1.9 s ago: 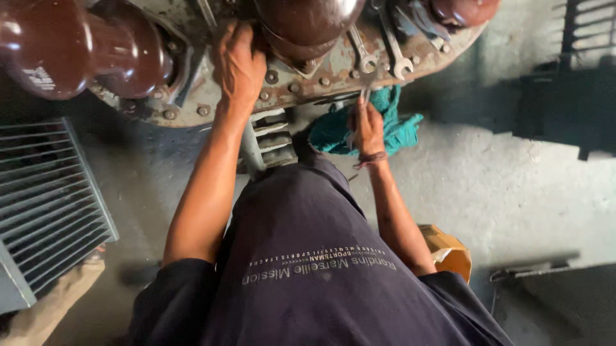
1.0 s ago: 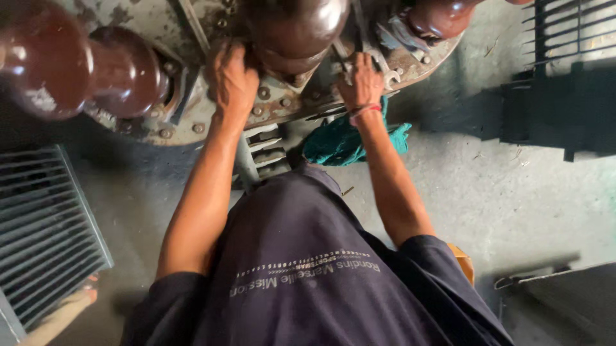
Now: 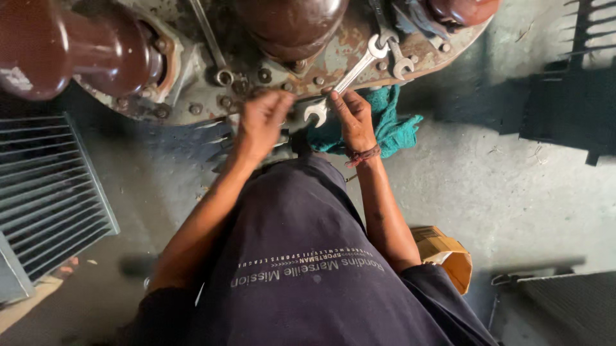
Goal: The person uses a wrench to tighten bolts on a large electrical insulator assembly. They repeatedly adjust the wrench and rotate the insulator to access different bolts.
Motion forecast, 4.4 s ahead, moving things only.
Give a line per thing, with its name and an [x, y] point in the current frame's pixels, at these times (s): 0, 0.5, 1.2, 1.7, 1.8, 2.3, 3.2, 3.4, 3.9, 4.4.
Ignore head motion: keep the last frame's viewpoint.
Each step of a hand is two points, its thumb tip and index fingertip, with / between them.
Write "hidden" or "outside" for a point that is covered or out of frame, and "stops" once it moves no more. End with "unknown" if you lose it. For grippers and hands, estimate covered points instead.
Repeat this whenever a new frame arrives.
silver double open-ended wrench: [379, 16] [379, 16] [379, 16] [379, 16] [379, 16] [379, 16] [379, 16] [379, 16] [385, 8] [379, 29]
silver double open-ended wrench: [347, 80] [338, 91] [332, 100] [344, 72] [345, 67] [331, 96] [363, 113] [368, 94] [350, 37] [350, 37]
left hand: [283, 95]/[289, 92] [298, 115]/[304, 109] [309, 114]/[311, 111] [298, 64]/[304, 74] [300, 59]/[304, 73] [305, 59]/[306, 69] [308, 105]/[308, 110] [294, 117]/[295, 119] [278, 122]/[280, 126] [275, 119]/[277, 120]
right hand: [334, 96]/[325, 93] [328, 101]/[321, 96] [334, 101]/[340, 103] [337, 72]/[353, 81] [338, 65]/[352, 71] [333, 89]/[331, 102] [364, 93]/[361, 107] [372, 90]/[372, 97] [375, 37]/[391, 24] [363, 45]/[376, 45]

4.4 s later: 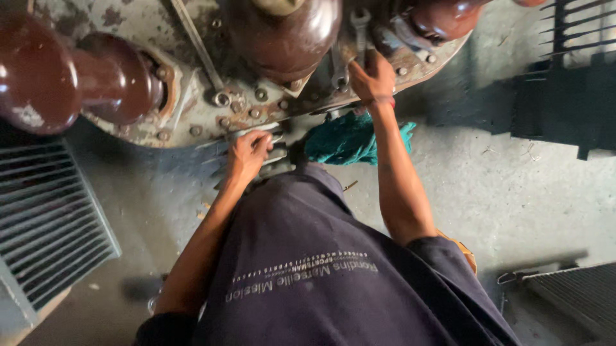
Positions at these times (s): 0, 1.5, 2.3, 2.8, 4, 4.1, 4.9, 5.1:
silver double open-ended wrench: [362, 48] [287, 128] [326, 121] [329, 90] [335, 100] [336, 83] [366, 92] [360, 87]
left hand: [268, 136]/[270, 137] [290, 79]/[291, 73] [308, 116]/[310, 117] [291, 81]/[293, 89] [297, 73]/[296, 85] [294, 76]/[295, 88] [253, 55]/[250, 33] [253, 62]/[249, 37]
right hand: [349, 61]/[361, 60] [300, 111]/[297, 117] [326, 112]/[338, 112] [317, 77]/[333, 83] [329, 87]/[336, 85] [334, 77]/[345, 81] [353, 108]/[353, 126] [348, 110]/[350, 126]

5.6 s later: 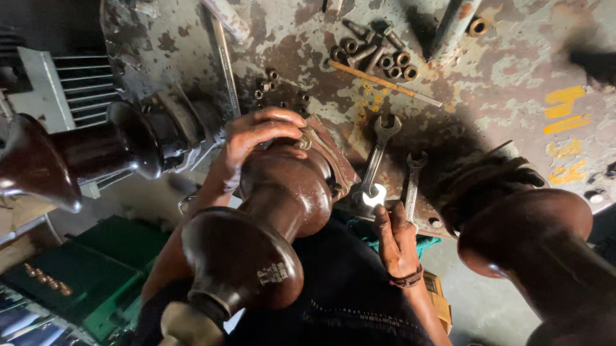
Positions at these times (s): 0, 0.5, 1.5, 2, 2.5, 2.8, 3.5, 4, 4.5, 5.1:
silver double open-ended wrench: [387, 221] [402, 144] [386, 110] [404, 124] [406, 133] [380, 64] [378, 64] [429, 86] [399, 45] [407, 30]
left hand: [286, 143]/[295, 137] [317, 152]/[329, 117] [321, 139]/[330, 115] [322, 132]/[335, 112] [326, 124]/[342, 104] [328, 121]/[346, 98] [340, 103]/[351, 91] [337, 97]/[355, 85] [341, 71]/[361, 64] [350, 67]/[368, 68]
right hand: [382, 209]/[382, 216] [358, 136]/[390, 140] [356, 136]/[385, 119] [368, 137]/[393, 126] [385, 103]/[404, 128] [349, 76]/[367, 77] [355, 65]/[381, 70] [406, 72]/[420, 68] [372, 35]/[400, 39] [398, 31]/[420, 30]

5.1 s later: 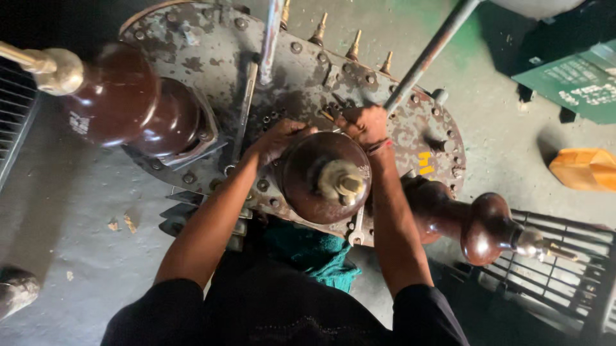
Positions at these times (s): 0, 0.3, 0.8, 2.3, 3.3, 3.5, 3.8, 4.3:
silver double open-ended wrench: [345, 123] [347, 121] hidden hidden hidden hidden hidden [358, 117]
left hand: [314, 133]/[320, 139] [316, 133]/[324, 132] [316, 130]/[323, 126] [313, 103]/[325, 106] [327, 132]/[333, 134] [323, 126]/[328, 127] [321, 111]/[324, 112] [325, 130]/[331, 134]
right hand: [341, 122]/[351, 125] [336, 119]/[348, 125] [361, 137]/[362, 125] [358, 127]/[356, 123] [347, 119]/[354, 121] [345, 108]/[354, 109] [365, 118]/[364, 107] [348, 114]/[358, 116]

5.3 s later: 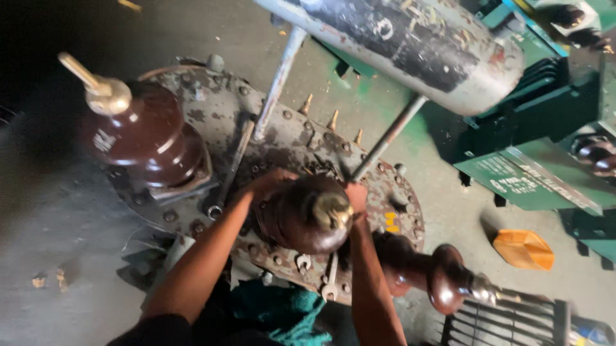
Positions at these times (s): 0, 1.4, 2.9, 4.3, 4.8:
silver double open-ended wrench: hidden hidden [321, 172] [331, 267] [315, 247]
left hand: [300, 184]/[307, 185] [298, 161]/[302, 162] [306, 188]/[311, 191] [290, 176]/[293, 173] [272, 235]/[279, 227]
right hand: [328, 185]/[338, 188] [313, 154]/[317, 153] [318, 170]/[327, 167] [331, 260]/[329, 276] [299, 242]/[313, 253]

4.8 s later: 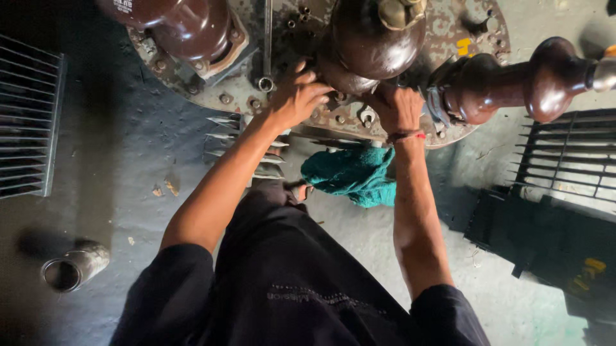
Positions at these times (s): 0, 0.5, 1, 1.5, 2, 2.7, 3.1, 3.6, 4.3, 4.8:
silver double open-ended wrench: [375, 98] [380, 108] [368, 138] [378, 128] [360, 176] [357, 145] [356, 139] [345, 138] [357, 136] [364, 125]
left hand: [326, 97]/[331, 87] [336, 99]/[340, 92] [340, 104]/[346, 96] [334, 110]/[347, 95] [341, 117]/[352, 103] [323, 120]/[329, 105] [326, 115]/[333, 106] [337, 111]/[347, 93] [339, 101]/[346, 88] [325, 119]/[334, 97]
right hand: [357, 97]/[374, 107] [365, 105]/[380, 121] [361, 130]/[361, 140] [369, 116]/[371, 139] [364, 167]/[353, 184] [352, 138]/[356, 154] [351, 125]/[350, 144] [348, 134]/[348, 129] [361, 114]/[360, 131] [354, 120]/[358, 130]

